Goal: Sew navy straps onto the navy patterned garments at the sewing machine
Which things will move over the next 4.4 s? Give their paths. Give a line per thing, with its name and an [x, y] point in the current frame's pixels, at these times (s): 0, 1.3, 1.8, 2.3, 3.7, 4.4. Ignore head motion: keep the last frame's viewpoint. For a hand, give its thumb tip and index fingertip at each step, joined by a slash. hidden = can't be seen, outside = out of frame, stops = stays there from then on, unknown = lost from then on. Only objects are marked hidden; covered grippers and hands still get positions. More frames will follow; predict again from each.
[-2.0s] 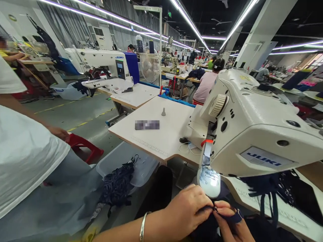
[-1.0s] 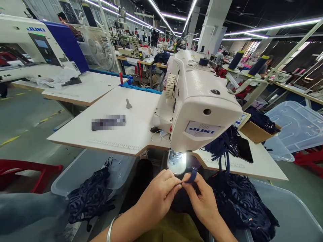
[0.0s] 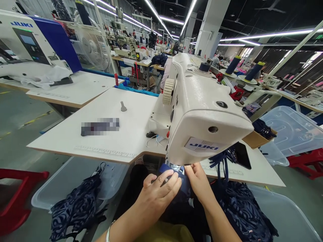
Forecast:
navy patterned garment: [179, 190] [174, 218] [178, 225] [183, 211] [182, 192] [184, 189]
left hand: [170, 191]/[180, 183] [176, 202]/[181, 196] [178, 204]/[182, 200] [175, 199]/[183, 191] [171, 189]/[181, 183] [178, 184]/[181, 173]

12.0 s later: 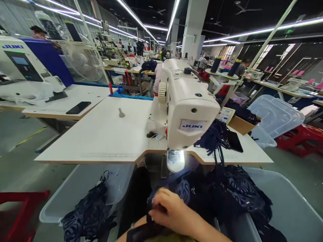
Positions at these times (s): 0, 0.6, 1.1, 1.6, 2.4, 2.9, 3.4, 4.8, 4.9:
navy patterned garment: [179, 190] [156, 198] [178, 199] [183, 191] [181, 191] [179, 174] [182, 174] [185, 170] [185, 171]
right hand: [158, 209]/[158, 209] [175, 196]/[172, 198] [181, 179]/[186, 186] [182, 174]/[184, 180] [179, 189]/[174, 191] [181, 161]/[182, 161] [184, 152]/[184, 154] [209, 166]/[206, 167] [215, 163]/[210, 164]

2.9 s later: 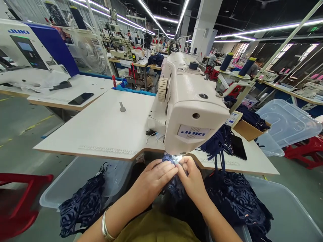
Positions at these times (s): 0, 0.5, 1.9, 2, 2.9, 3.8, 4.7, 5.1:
navy patterned garment: [175, 180] [177, 180] [181, 177] [181, 178] [179, 177] [179, 180] stops
navy strap: hidden hidden [217, 167] [215, 166] [215, 164] [181, 160] stops
left hand: [167, 178]/[178, 172] [168, 174]/[178, 167] [178, 191]/[180, 169] [178, 191]/[179, 168] [170, 185]/[178, 172] [172, 184]/[177, 172] [172, 185]/[177, 171] [168, 184]/[177, 170]
right hand: [178, 165]/[179, 165] [182, 156]/[182, 158] [208, 171]/[204, 172] [214, 169]/[209, 169] [216, 170]/[215, 168] [184, 167]/[186, 164] [182, 168]/[182, 161] [184, 169]/[181, 163]

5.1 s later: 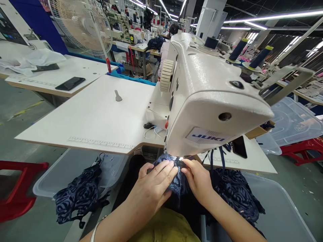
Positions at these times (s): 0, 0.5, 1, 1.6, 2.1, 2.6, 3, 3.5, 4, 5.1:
navy patterned garment: [178, 182] [181, 182] [181, 182] [179, 183] [180, 182] [179, 184] [179, 182] [181, 177] [183, 177] [181, 174]
left hand: [167, 185]/[178, 170] [172, 185]/[178, 171] [172, 185]/[178, 171] [172, 184]/[179, 171] [174, 186]/[179, 171] [174, 186]/[179, 171] [174, 185]/[179, 171] [174, 187]/[180, 172] [174, 186]/[179, 169] [181, 173]/[177, 160]
right hand: [185, 169]/[182, 162] [188, 169]/[187, 160] [189, 166]/[184, 160] [194, 165]/[185, 162] [184, 168]/[182, 160] [186, 168]/[181, 165] [191, 167]/[183, 163] [193, 162]/[188, 158] [197, 147]/[195, 143] [184, 155]/[180, 148]

